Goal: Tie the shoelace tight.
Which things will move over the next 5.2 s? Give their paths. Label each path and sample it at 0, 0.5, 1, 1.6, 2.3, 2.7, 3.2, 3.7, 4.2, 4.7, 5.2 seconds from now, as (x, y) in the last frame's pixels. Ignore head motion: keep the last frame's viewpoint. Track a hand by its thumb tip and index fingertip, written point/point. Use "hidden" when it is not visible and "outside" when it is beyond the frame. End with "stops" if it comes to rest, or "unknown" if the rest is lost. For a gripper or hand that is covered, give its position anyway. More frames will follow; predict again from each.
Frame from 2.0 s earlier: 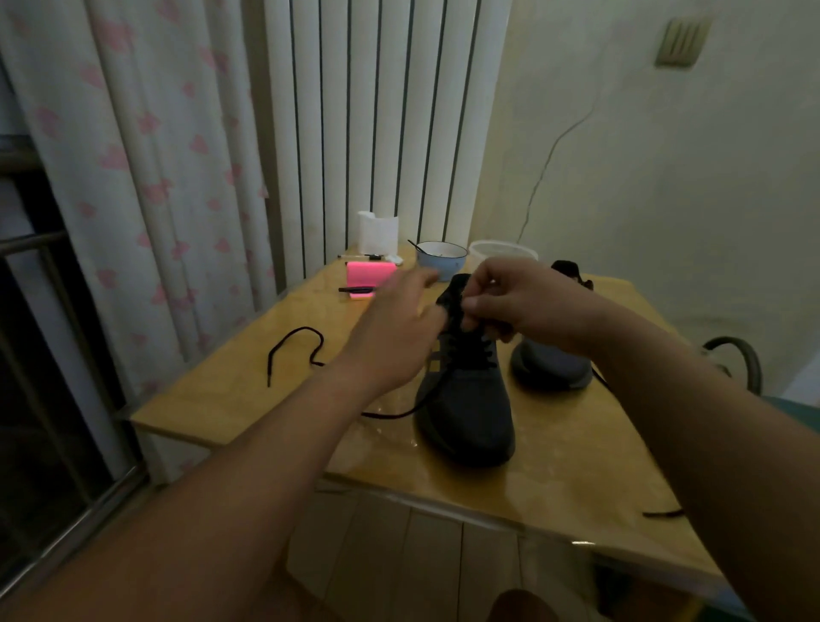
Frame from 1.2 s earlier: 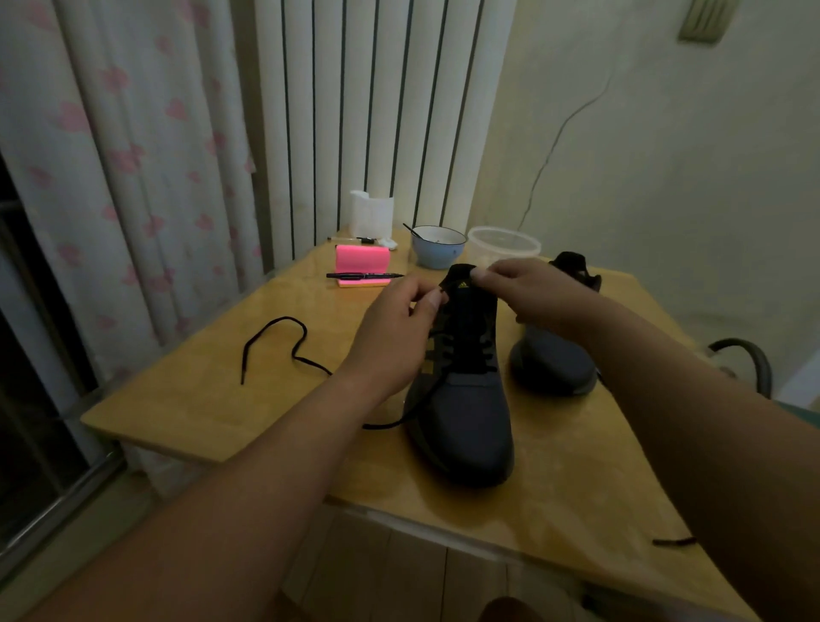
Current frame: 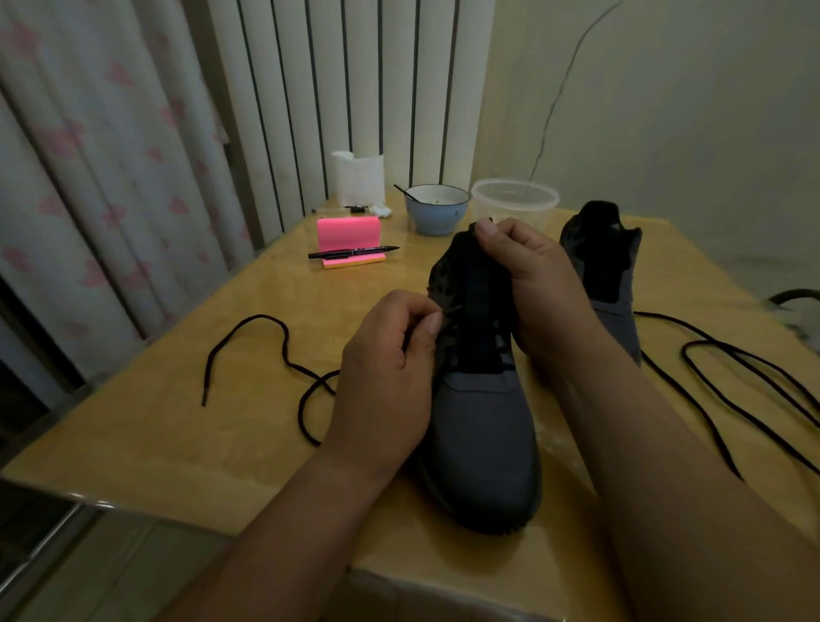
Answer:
dark grey sneaker: (478, 382) (481, 383) (481, 383) (488, 383) (488, 386) (485, 388) (491, 395) (493, 391) (499, 408) (498, 402) (491, 414)
black shoelace: (459, 336) (463, 336) (474, 340) (479, 343) (484, 330) (486, 328) (498, 315) (485, 331) (514, 336) (520, 311) (552, 310)
left hand: (432, 317)/(441, 321) (437, 315)/(449, 322) (456, 319)/(469, 323) (459, 316)/(469, 317) (468, 318)/(472, 320) (468, 320)/(471, 320) (501, 348)/(459, 314) (522, 388)/(438, 296) (497, 404)/(385, 325) (497, 401)/(407, 344) (553, 282)/(536, 191)
right hand: (476, 227)/(480, 252) (477, 230)/(475, 254) (470, 233)/(474, 258) (470, 235)/(470, 260) (506, 309)/(501, 296) (498, 311)/(490, 320) (534, 288)/(518, 298) (514, 308)/(535, 331) (606, 269)/(623, 303) (735, 219)/(735, 246) (584, 209)/(557, 264)

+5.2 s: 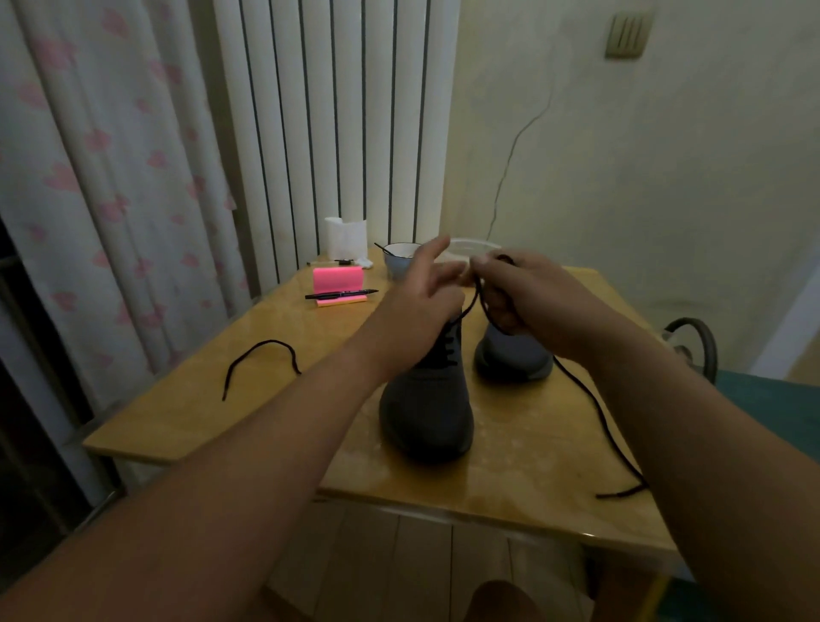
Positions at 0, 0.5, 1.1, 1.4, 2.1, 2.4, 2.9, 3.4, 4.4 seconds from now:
black shoelace: (464, 314) (457, 300) (434, 366) (442, 395) (425, 372) (422, 370) (442, 342) (452, 335) (452, 333)
left hand: (461, 297)/(452, 246) (467, 271)/(482, 255) (410, 375)/(390, 388) (412, 373)/(399, 382) (450, 321)/(460, 310) (438, 330)/(440, 324) (435, 300)/(440, 308) (440, 329)/(447, 329) (443, 325)/(443, 327)
right hand: (475, 255)/(465, 287) (478, 209)/(451, 246) (461, 345)/(468, 371) (478, 408)/(471, 400) (449, 333)/(448, 327) (446, 313)/(445, 310) (448, 295)/(450, 296) (464, 313)/(468, 307) (468, 320)/(463, 310)

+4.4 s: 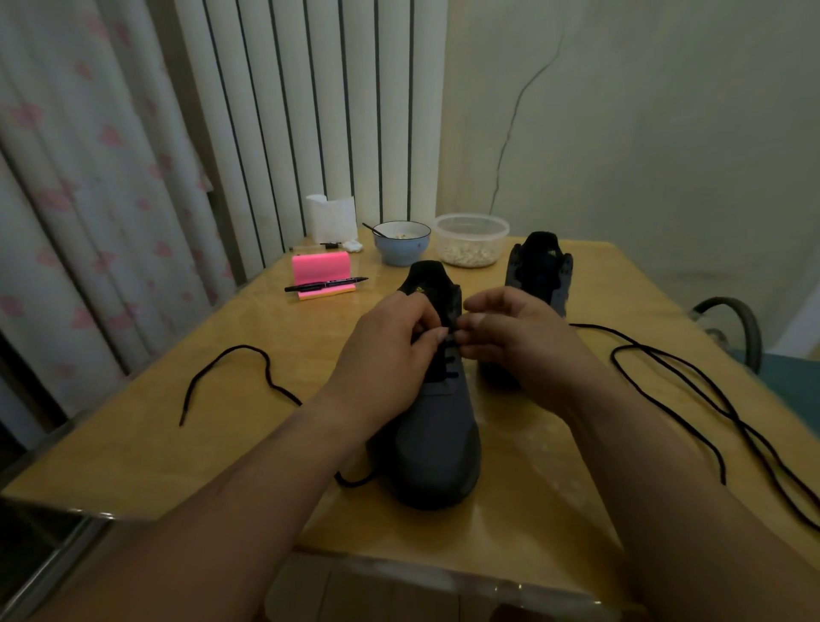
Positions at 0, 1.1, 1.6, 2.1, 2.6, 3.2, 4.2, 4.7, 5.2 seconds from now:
dark grey sneaker: (436, 391) (433, 389) (432, 384) (432, 384) (425, 393) (420, 394) stops
black shoelace: (452, 336) (461, 336) (470, 327) (466, 334) (413, 347) (395, 324) (415, 347) (410, 343) (403, 340)
left hand: (440, 328)/(440, 331) (422, 344)/(429, 313) (451, 394)/(375, 311) (453, 398)/(390, 308) (389, 310)/(379, 335) (327, 186)/(369, 216) (397, 296)/(391, 263) (382, 311)/(395, 329) (380, 310)/(392, 330)
right hand: (472, 319)/(465, 306) (483, 320)/(487, 337) (667, 239)/(675, 260) (687, 267)/(683, 294) (434, 313)/(428, 273) (352, 252)/(358, 276) (443, 293)/(426, 296) (428, 313)/(419, 311) (416, 323)/(412, 333)

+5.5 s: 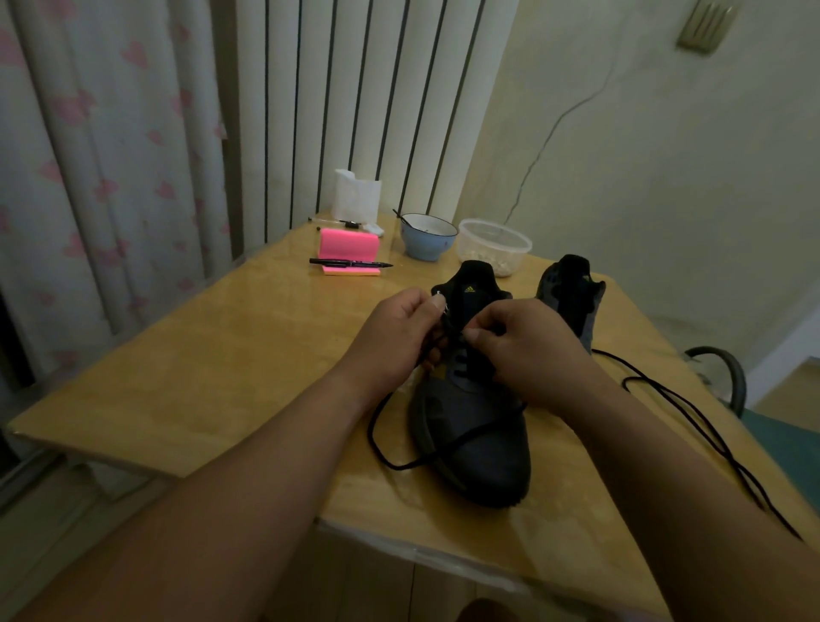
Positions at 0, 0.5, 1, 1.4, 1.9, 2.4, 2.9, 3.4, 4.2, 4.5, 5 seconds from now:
dark grey sneaker: (469, 390) (468, 390) (474, 384) (474, 384) (474, 384) (474, 384) (474, 384) (474, 384) (477, 373) (484, 380) (482, 384)
black shoelace: (459, 341) (458, 334) (446, 332) (447, 319) (468, 267) (524, 193) (509, 270) (515, 277) (460, 331) stops
left hand: (441, 298)/(442, 325) (450, 322)/(448, 328) (388, 268)/(394, 280) (387, 271)/(382, 300) (462, 148)/(480, 183) (552, 135)/(532, 202) (457, 293)/(440, 334) (543, 160)/(554, 198) (456, 254)/(470, 277) (443, 250)/(456, 234) (446, 296)/(464, 288)
right hand: (471, 324)/(463, 332) (469, 317)/(452, 321) (509, 304)/(506, 276) (528, 257)/(514, 242) (471, 215)/(450, 224) (588, 62)/(554, 81) (611, 185)/(588, 187) (515, 202)/(491, 219) (486, 271)/(482, 274) (504, 266)/(486, 284) (508, 270)/(487, 281)

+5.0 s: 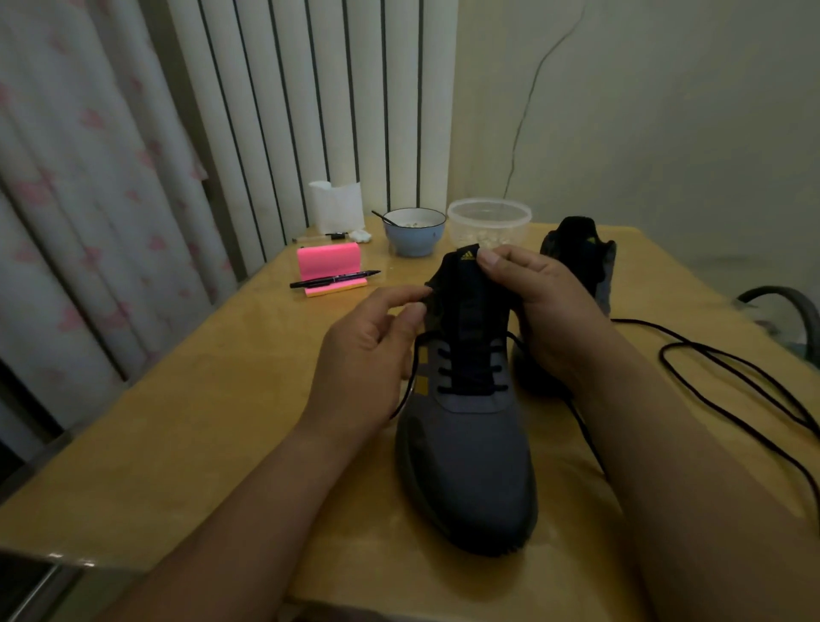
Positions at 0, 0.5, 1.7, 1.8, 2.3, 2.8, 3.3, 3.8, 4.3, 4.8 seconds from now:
black shoelace: (436, 339) (451, 326) (460, 341) (460, 340) (468, 346) (466, 347) (466, 345) (465, 347) (474, 351) (468, 337)
left hand: (410, 304)/(429, 291) (438, 327)/(444, 314) (438, 324)/(451, 325) (440, 325)/(453, 325) (451, 325)/(460, 329) (445, 326)/(453, 326) (445, 322)/(452, 323) (441, 326)/(452, 330) (459, 324)/(467, 327) (455, 325)/(465, 327)
right hand: (481, 257)/(462, 274) (481, 259)/(466, 273) (483, 261)/(465, 271) (482, 262)/(463, 271) (473, 262)/(456, 272) (472, 261)/(454, 272) (468, 263)/(450, 274) (465, 262)/(448, 276) (455, 269)/(443, 275) (482, 318)/(477, 318)

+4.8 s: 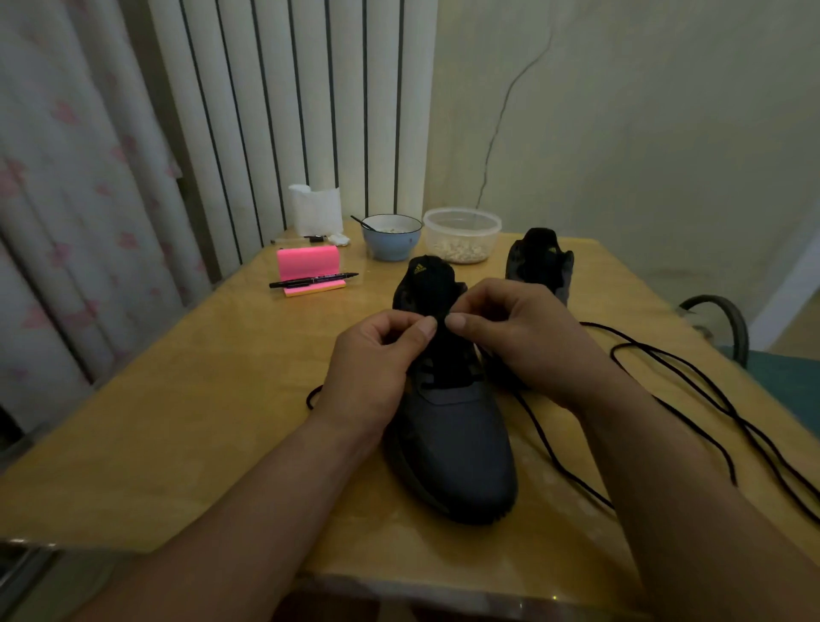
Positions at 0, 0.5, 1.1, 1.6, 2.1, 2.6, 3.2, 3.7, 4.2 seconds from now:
dark grey sneaker: (447, 395) (448, 401) (450, 398) (448, 407) (448, 407) (469, 424) outside stops
black shoelace: (441, 333) (461, 324) (483, 308) (502, 338) (504, 348) (491, 343) (490, 338) (472, 261) (470, 249)
left hand: (429, 322)/(438, 325) (482, 402)/(373, 309) (469, 404)/(416, 359) (456, 293)/(427, 231) (534, 245)/(540, 287) (437, 338)/(437, 310) (504, 361)/(524, 287) (407, 280)/(395, 280) (464, 297)/(423, 240)
right hand: (453, 316)/(449, 316) (569, 224)/(569, 254) (727, 149)/(747, 177) (596, 170)/(587, 214) (592, 163)/(568, 205) (533, 342)/(520, 342) (500, 323)/(498, 344) (548, 276)/(513, 258) (496, 218)/(483, 178)

